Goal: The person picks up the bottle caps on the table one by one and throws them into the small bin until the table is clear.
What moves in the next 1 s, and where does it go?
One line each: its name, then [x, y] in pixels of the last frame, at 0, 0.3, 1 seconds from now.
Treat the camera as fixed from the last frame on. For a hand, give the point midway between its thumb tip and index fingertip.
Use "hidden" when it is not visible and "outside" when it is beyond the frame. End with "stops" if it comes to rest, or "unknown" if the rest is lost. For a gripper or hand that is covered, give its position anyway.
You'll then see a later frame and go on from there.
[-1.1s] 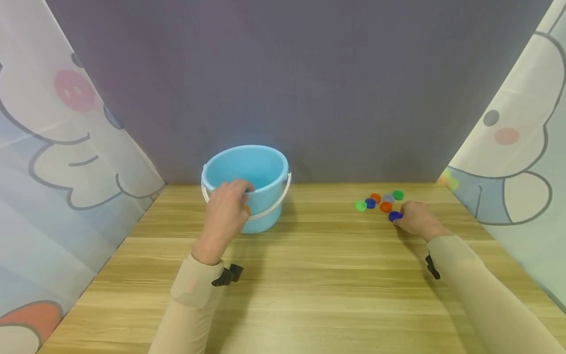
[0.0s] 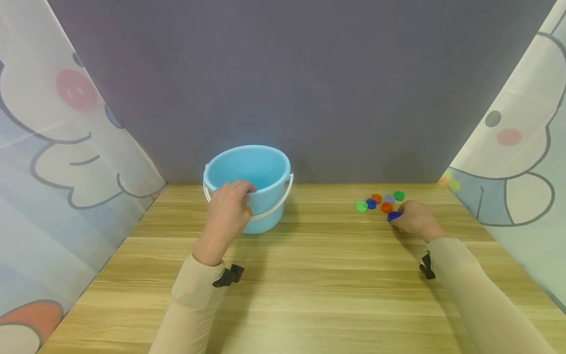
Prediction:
large dark blue bottle cap: [394, 215] [394, 215] [383, 210]
right hand: [401, 222] [399, 221] [386, 213]

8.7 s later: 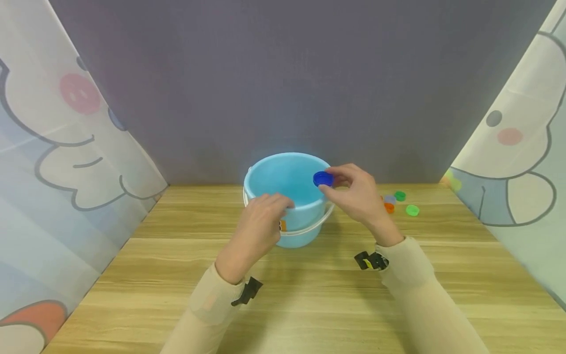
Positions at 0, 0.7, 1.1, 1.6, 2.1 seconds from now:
right hand: [326, 181] [323, 182] [323, 183] [330, 181] [341, 180]

